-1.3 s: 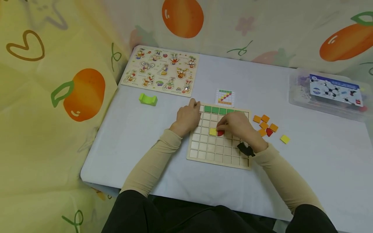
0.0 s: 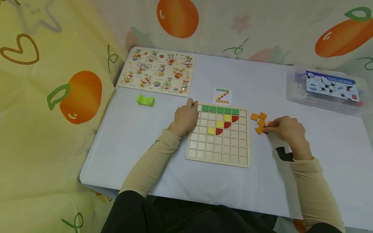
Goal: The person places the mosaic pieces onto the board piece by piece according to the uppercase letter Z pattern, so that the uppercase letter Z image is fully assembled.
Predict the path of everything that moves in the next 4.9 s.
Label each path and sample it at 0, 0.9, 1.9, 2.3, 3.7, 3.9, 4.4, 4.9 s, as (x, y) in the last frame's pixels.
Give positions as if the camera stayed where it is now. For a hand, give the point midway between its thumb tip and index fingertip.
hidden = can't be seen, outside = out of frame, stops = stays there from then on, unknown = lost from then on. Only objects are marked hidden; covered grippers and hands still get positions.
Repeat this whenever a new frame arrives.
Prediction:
red quarter-circle tile: (265, 127) (261, 124) (216, 134) (211, 136) stops
right hand: (263, 128) (257, 125) (212, 131) (208, 134) (244, 130) (256, 131) (276, 133) (279, 135)

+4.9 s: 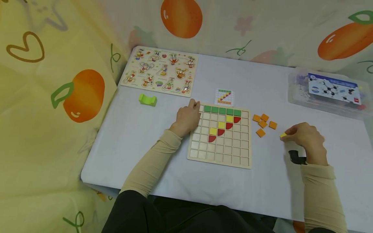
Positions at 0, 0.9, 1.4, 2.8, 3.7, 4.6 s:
yellow square tile: (283, 135) (248, 129) (214, 134) (206, 139) stops
orange square tile: (256, 118) (256, 118) (256, 118) (257, 118) (243, 119) (221, 141)
right hand: (281, 136) (246, 127) (211, 132) (252, 115) (240, 119) (217, 140)

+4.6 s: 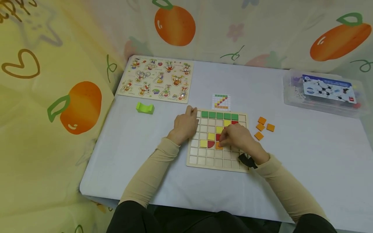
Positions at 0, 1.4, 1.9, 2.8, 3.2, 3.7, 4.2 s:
orange square tile: (262, 120) (242, 134) (227, 148) stops
orange square tile: (260, 127) (260, 127) (260, 127) (260, 127) (261, 129) (255, 128) (230, 142)
right hand: (216, 145) (240, 133) (225, 146) (257, 128) (258, 129) (253, 127) (228, 141)

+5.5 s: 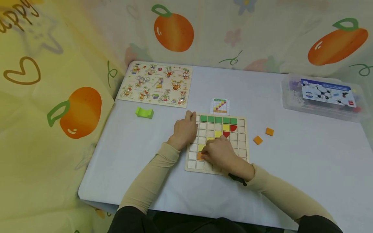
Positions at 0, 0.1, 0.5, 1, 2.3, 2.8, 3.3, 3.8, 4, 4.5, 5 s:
orange square tile: (218, 150) (218, 150) (218, 150) (217, 150) (209, 157) stops
orange square tile: hidden hidden hidden hidden (225, 150) (217, 158) stops
orange square tile: (269, 131) (269, 131) (269, 131) (269, 131) (269, 131) (269, 131) (269, 131) (269, 131) (268, 131) (262, 130) (243, 141)
right hand: (198, 156) (198, 154) (215, 149) (213, 151) (221, 152) (213, 155) (232, 139) (264, 129) (265, 130) (258, 131) (238, 140)

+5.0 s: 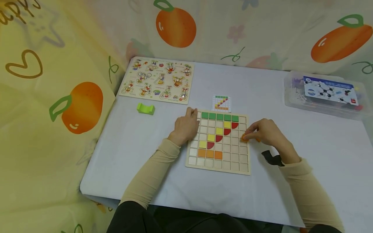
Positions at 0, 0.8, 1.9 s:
orange square tile: (244, 138) (227, 156) (227, 156)
right hand: (240, 138) (222, 154) (253, 137)

